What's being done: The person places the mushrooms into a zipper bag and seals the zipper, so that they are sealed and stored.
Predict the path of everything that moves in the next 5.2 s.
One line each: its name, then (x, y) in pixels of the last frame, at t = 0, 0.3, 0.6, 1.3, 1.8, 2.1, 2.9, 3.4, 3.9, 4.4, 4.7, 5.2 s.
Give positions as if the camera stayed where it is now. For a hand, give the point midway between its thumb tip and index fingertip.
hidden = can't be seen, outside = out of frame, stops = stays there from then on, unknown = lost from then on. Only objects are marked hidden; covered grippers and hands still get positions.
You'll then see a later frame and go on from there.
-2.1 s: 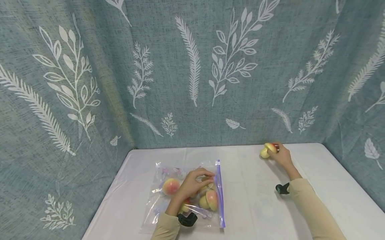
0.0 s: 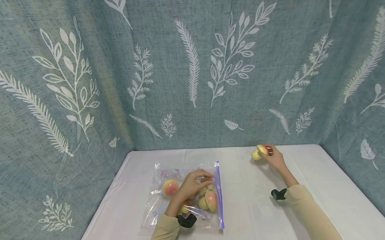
red and yellow toy mushroom: (261, 152) (260, 153) (259, 154) (257, 155) (252, 156) (250, 157) (247, 161) (245, 163) (242, 166) (238, 168) (236, 171) (232, 175)
right hand: (252, 147) (251, 148) (250, 149) (247, 150) (242, 152) (240, 153) (238, 157) (236, 160) (233, 162) (230, 165) (228, 167) (224, 172)

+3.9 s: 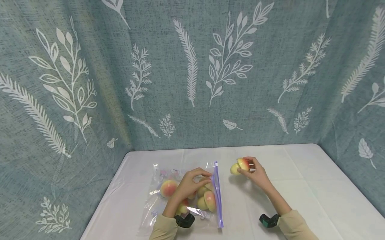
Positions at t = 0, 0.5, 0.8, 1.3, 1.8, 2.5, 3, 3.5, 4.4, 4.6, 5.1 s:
red and yellow toy mushroom: (241, 166) (237, 168) (235, 171) (231, 175) (226, 181) (223, 183) (220, 186) (218, 187) (214, 191) (213, 191) (210, 191)
right hand: (232, 162) (229, 165) (227, 167) (223, 172) (218, 177) (215, 178) (216, 178) (215, 180) (213, 184) (212, 185) (210, 185)

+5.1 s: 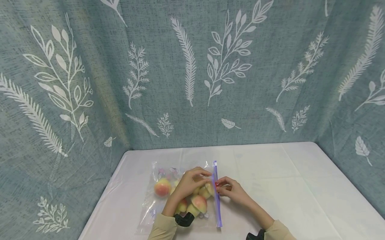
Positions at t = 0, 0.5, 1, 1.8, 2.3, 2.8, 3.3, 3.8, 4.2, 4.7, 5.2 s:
left hand: (203, 176) (203, 176) (203, 176) (204, 176) (201, 169) (201, 163) (205, 160) (207, 158) (206, 160) stops
right hand: (208, 184) (207, 185) (208, 184) (213, 186) (214, 194) (214, 206) (212, 212) (210, 212) (209, 213) (209, 216) (209, 217)

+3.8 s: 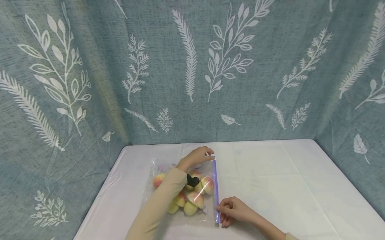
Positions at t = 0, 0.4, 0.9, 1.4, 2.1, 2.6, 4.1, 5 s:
right hand: (209, 208) (208, 209) (208, 212) (208, 213) (206, 196) (206, 182) (207, 178) (207, 179)

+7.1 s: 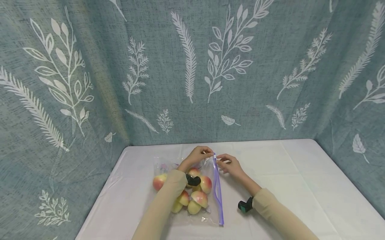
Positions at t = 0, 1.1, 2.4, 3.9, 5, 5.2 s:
right hand: (209, 158) (208, 160) (209, 169) (210, 178) (209, 185) (209, 187)

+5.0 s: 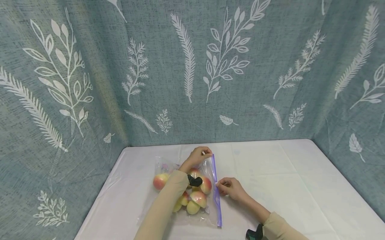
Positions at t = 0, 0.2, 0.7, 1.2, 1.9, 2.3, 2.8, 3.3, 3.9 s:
right hand: (209, 184) (208, 186) (209, 189) (209, 191) (210, 193) (211, 195) (211, 199) (212, 202) (213, 206)

